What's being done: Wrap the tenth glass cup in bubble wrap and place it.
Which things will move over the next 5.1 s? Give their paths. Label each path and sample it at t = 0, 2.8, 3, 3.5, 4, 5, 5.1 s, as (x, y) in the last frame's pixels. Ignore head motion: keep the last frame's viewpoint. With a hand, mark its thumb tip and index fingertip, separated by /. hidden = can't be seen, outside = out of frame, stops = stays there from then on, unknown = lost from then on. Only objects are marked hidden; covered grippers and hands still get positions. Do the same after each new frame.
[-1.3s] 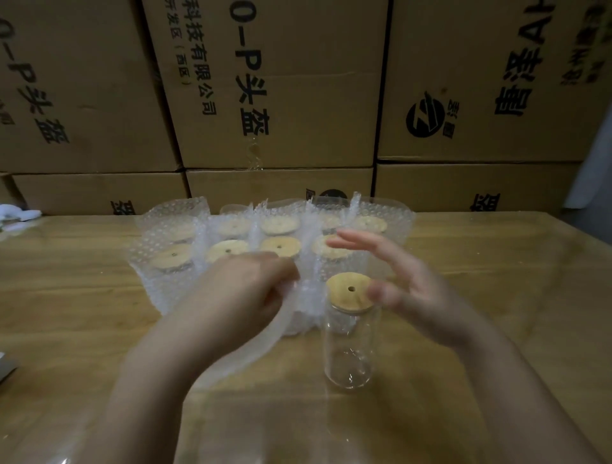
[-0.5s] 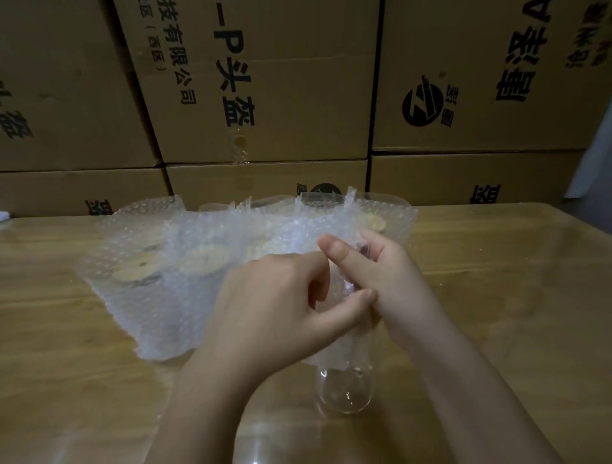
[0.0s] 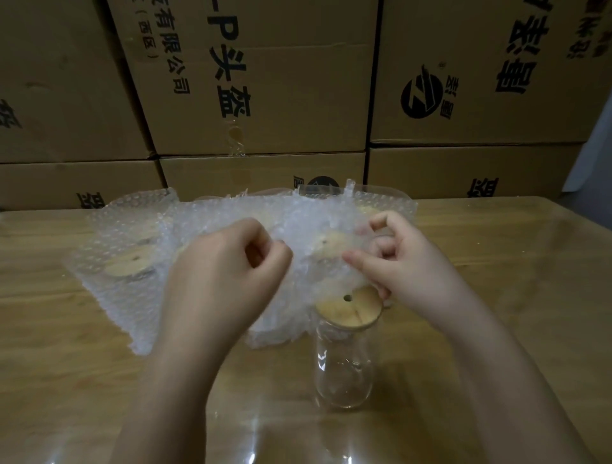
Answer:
bubble wrap pouch: (282, 263) (279, 378) (285, 365) (256, 346) (245, 342) (240, 315) (245, 307)
left hand: (284, 243)/(277, 266) (293, 268)/(290, 268) (302, 262)/(288, 279) (251, 265)/(255, 248) (245, 265)/(249, 249) (219, 288)/(235, 286) (233, 284)/(244, 284)
right hand: (336, 249)/(355, 233) (265, 366)/(270, 387) (284, 323)/(288, 363) (331, 371)/(301, 308) (308, 307)/(310, 313) (321, 348)/(349, 300) (327, 346)/(356, 300)

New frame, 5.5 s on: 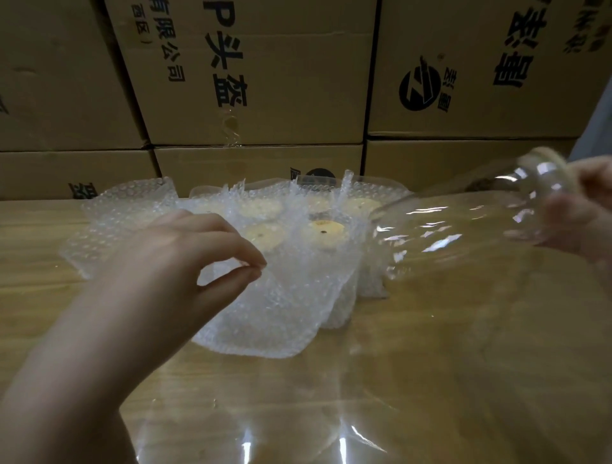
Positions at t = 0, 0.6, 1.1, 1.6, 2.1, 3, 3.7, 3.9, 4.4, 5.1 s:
glass cup with bamboo lid: (469, 220) (401, 202) (379, 243) (378, 278) (367, 317) (360, 324) (359, 319) (352, 312) (350, 323) (354, 318)
bubble wrap pouch: (273, 287) (305, 292) (317, 323) (364, 303) (363, 324) (362, 323) (360, 316) (351, 309) (347, 318) (355, 309)
left hand: (263, 275)/(269, 274) (302, 259)/(305, 256) (358, 247)/(356, 247) (369, 227)/(379, 220) (363, 268)/(369, 266) (299, 267)/(319, 256) (306, 272)/(303, 273) (298, 280)/(290, 284) (295, 284)/(279, 288) (298, 257)/(301, 254)
right hand: (529, 195)/(522, 177) (492, 173)/(455, 176) (447, 208)/(423, 202) (395, 258)/(405, 221) (357, 306)/(366, 266) (425, 310)/(399, 295) (404, 260)/(400, 269) (402, 244)/(394, 249) (396, 274)/(383, 270) (413, 248)/(408, 249)

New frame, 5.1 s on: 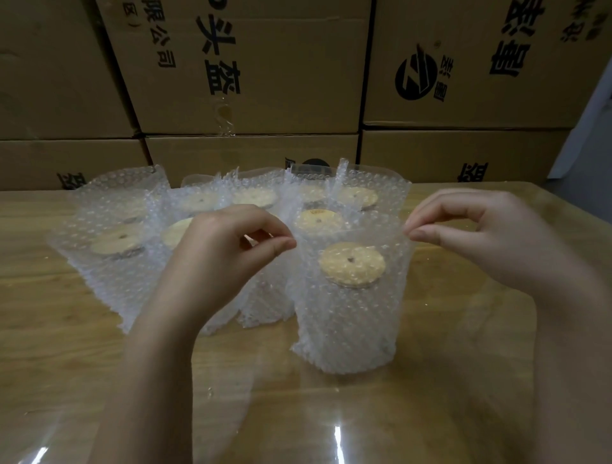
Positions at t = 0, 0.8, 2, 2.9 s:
glass cup with bamboo lid: (348, 304) (352, 312) (375, 260) (374, 262)
bubble wrap pouch: (349, 297) (354, 299) (380, 250) (380, 252)
left hand: (291, 245)/(295, 242) (333, 351)/(326, 309) (325, 327)/(319, 303) (328, 334)/(319, 301)
right hand: (408, 235)/(403, 236) (340, 370)/(342, 301) (348, 287)/(374, 249) (351, 292)/(363, 257)

